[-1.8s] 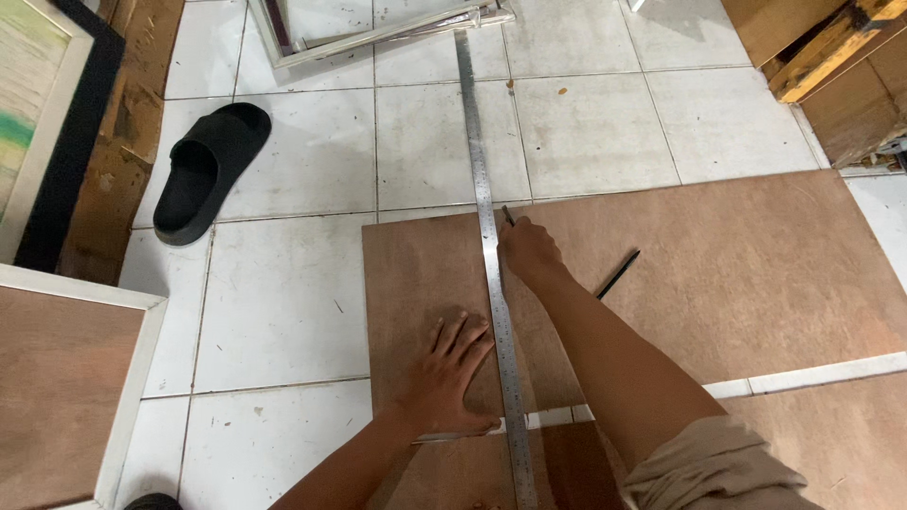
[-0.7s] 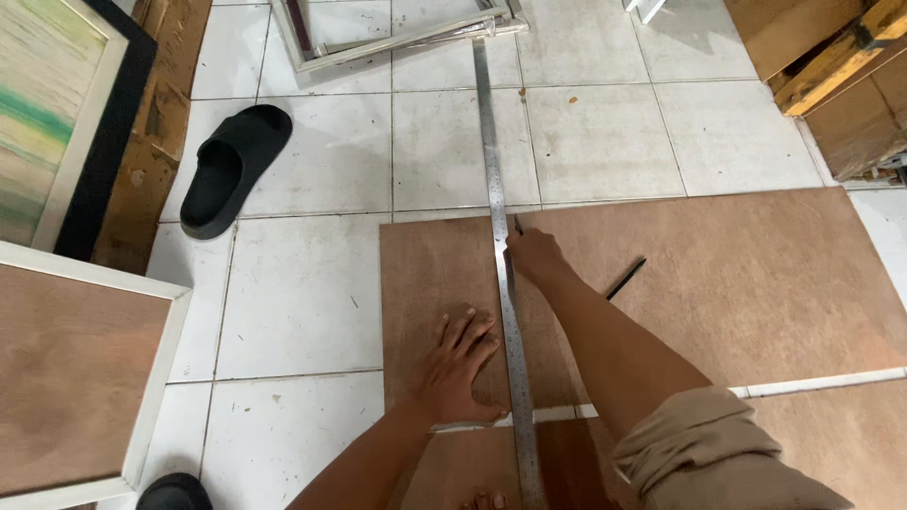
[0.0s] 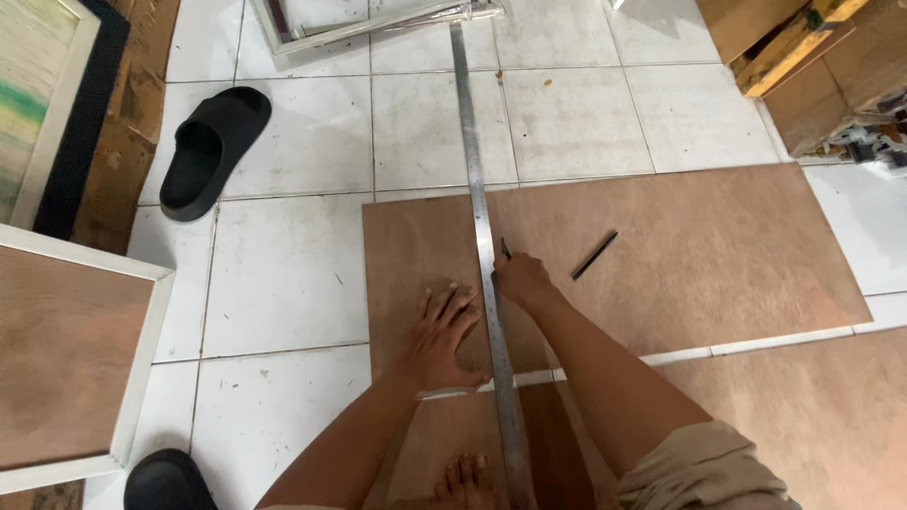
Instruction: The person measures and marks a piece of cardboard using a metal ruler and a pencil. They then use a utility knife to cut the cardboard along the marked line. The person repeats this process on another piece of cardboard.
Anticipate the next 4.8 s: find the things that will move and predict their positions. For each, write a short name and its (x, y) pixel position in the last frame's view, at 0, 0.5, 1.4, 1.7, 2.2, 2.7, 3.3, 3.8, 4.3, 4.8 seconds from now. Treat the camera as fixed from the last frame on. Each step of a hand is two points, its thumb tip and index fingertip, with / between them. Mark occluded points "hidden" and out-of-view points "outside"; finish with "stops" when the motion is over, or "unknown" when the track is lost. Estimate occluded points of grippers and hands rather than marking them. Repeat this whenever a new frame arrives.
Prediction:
long metal ruler: (485, 244) (484, 250) (483, 249) (483, 252) (511, 235) stops
silver utility knife: (506, 251) (514, 299) (531, 405) (526, 364) (530, 268) (532, 264) (533, 267) (536, 290) stops
small brown cardboard piece: hidden hidden hidden hidden (442, 281) (465, 275) (369, 251) (390, 254) (390, 248) (341, 284)
large brown cardboard sheet: (638, 272) (638, 272) (638, 272) (638, 272) (674, 269) (693, 291) stops
left hand: (487, 379)/(481, 316) (486, 380)/(481, 318) (479, 381)/(475, 321) (471, 358)/(461, 313) (405, 305)/(364, 280) (433, 220)/(409, 209) (308, 292)/(297, 290) (311, 280)/(327, 289) (322, 277)/(337, 285) (268, 271)/(270, 285)
right hand: (500, 259)/(506, 278) (505, 306)/(513, 326) (529, 409)/(532, 442) (511, 380)/(527, 385) (509, 292)/(540, 273) (508, 304)/(550, 263) (508, 301)/(548, 264) (490, 301)/(487, 318) (536, 284)/(549, 266) (523, 308)/(537, 323)

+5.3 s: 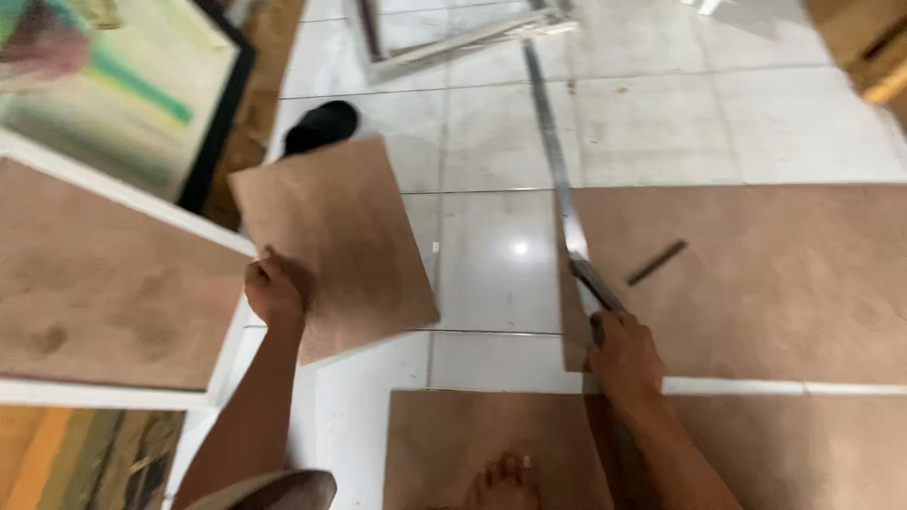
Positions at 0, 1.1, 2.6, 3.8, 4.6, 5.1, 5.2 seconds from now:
long metal ruler: (572, 231) (572, 231) (704, 306) (716, 299) stops
small brown cardboard piece: (337, 248) (233, 270) stops
large brown cardboard sheet: (751, 283) (751, 283) (751, 283) (625, 233) (621, 246) stops
left hand: (264, 253)/(276, 268) (264, 314)/(215, 348) (451, 315)/(452, 305) (514, 272)/(496, 240) stops
right hand: (593, 345)/(601, 319) (533, 312)/(538, 289) (782, 286)/(770, 252) (622, 279)/(642, 254) stops

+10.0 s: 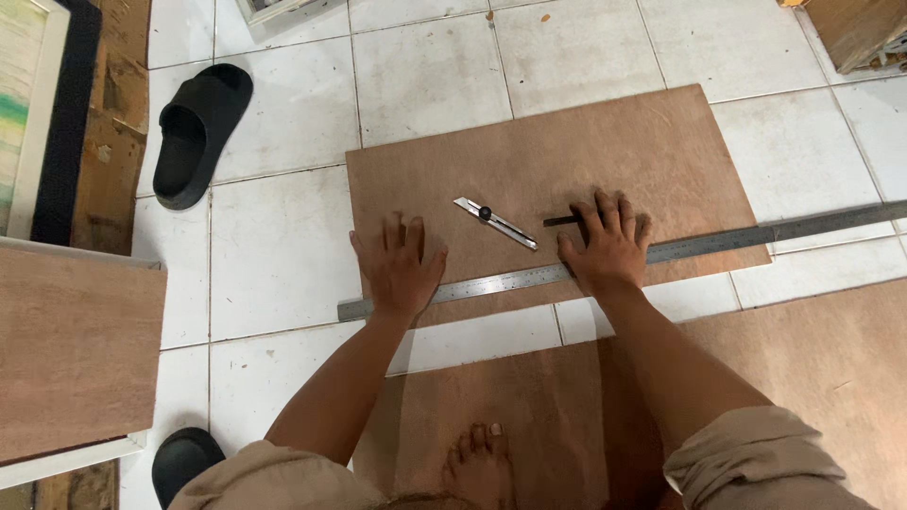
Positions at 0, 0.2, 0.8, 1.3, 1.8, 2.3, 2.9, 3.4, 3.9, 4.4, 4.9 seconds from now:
long metal ruler: (652, 252) (652, 252) (625, 255) (599, 258) (615, 255) (621, 252) (637, 253) stops
black pencil: (570, 220) (570, 220) (644, 177) (641, 243) (677, 239) (721, 231) (567, 230) (518, 241) (512, 241) (527, 243) (519, 247)
left hand: (444, 245)/(420, 220) (443, 247)/(418, 217) (477, 357)/(456, 306) (355, 287)/(308, 299) (362, 276)/(315, 292) (377, 277)/(324, 299) (387, 277)/(335, 294) stops
right hand: (560, 237)/(575, 208) (563, 238)/(576, 207) (640, 190)/(662, 184) (617, 270)/(614, 249) (657, 263)/(653, 246) (696, 263)/(693, 234) (559, 226)/(544, 223) (522, 223)/(496, 239) (488, 230)/(486, 239) (499, 229)/(504, 248) (490, 237)/(500, 252)

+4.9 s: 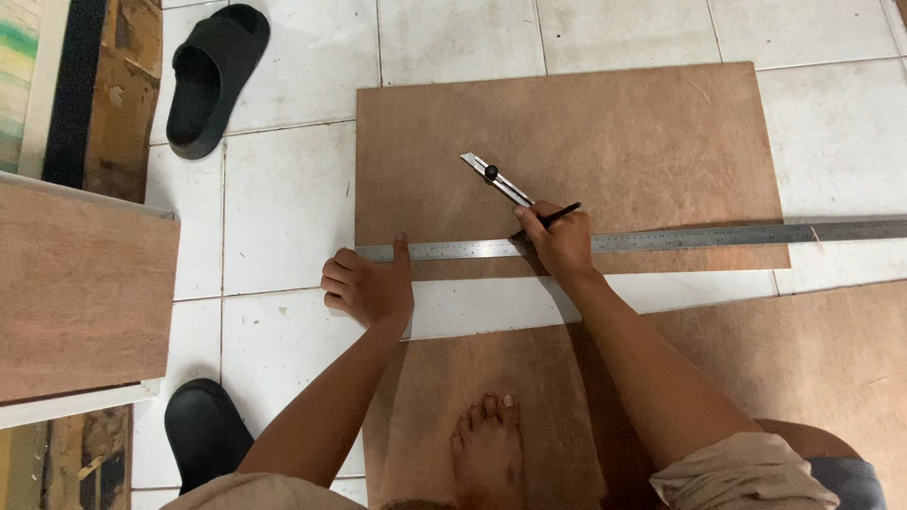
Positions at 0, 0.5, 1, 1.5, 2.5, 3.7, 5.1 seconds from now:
long metal ruler: (673, 238) (675, 238) (678, 238) (718, 267) (674, 256) (655, 125) (643, 131)
black pencil: (547, 221) (548, 220) (590, 203) (649, 231) (588, 277) (627, 133) (550, 104)
large brown cardboard sheet: (564, 173) (564, 173) (564, 173) (567, 212) stops
left hand: (405, 243)/(356, 258) (403, 241)/(353, 258) (405, 237)/(357, 252) (456, 305)/(430, 263) (453, 244)/(442, 246) (388, 167)/(351, 182) (388, 162)/(349, 183)
right hand: (517, 209)/(526, 225) (519, 210)/(525, 225) (564, 176)/(552, 176) (612, 251)/(621, 216) (568, 281)/(558, 266) (604, 147)/(601, 129) (521, 88)/(516, 101)

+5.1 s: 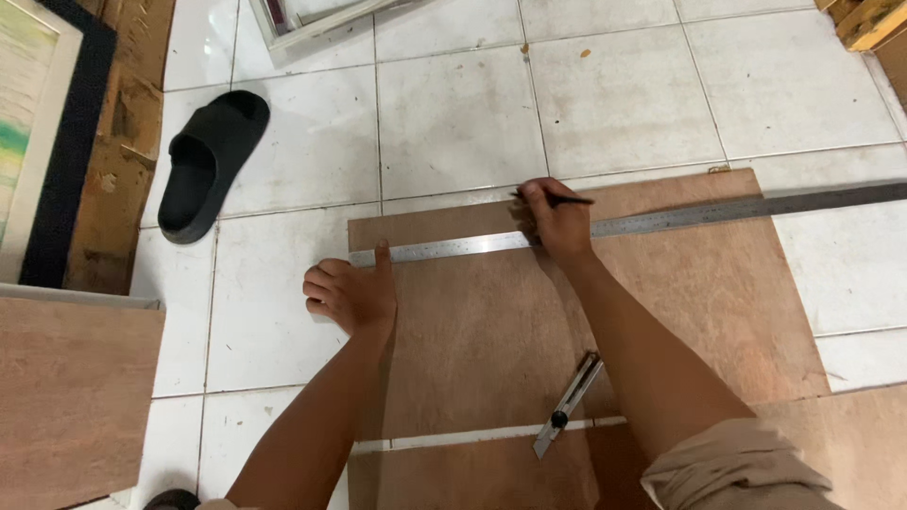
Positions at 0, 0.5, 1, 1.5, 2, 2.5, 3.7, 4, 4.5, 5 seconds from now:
long metal ruler: (649, 221) (648, 221) (646, 221) (646, 221) (646, 222) (645, 222) (646, 223) (648, 222) (658, 222) (657, 254)
black pencil: (553, 198) (541, 204) (529, 202) (547, 201) (542, 209) (538, 210) (538, 208) (539, 208) (630, 187) (684, 256)
left hand: (386, 248)/(345, 270) (389, 248)/(344, 268) (388, 249)/(345, 270) (388, 247)/(343, 269) (388, 247)/(344, 269) (389, 247)/(343, 269) (389, 248)/(342, 269) (387, 249)/(344, 270) (388, 249)/(344, 271) (530, 372)/(517, 362)
right hand: (522, 184)/(518, 193) (512, 210)/(510, 208) (505, 206)/(504, 216) (518, 193)/(522, 197) (513, 195)/(512, 208) (507, 202)/(512, 214) (506, 204)/(511, 214) (508, 199)/(509, 214) (609, 163)/(597, 161) (646, 261)/(660, 253)

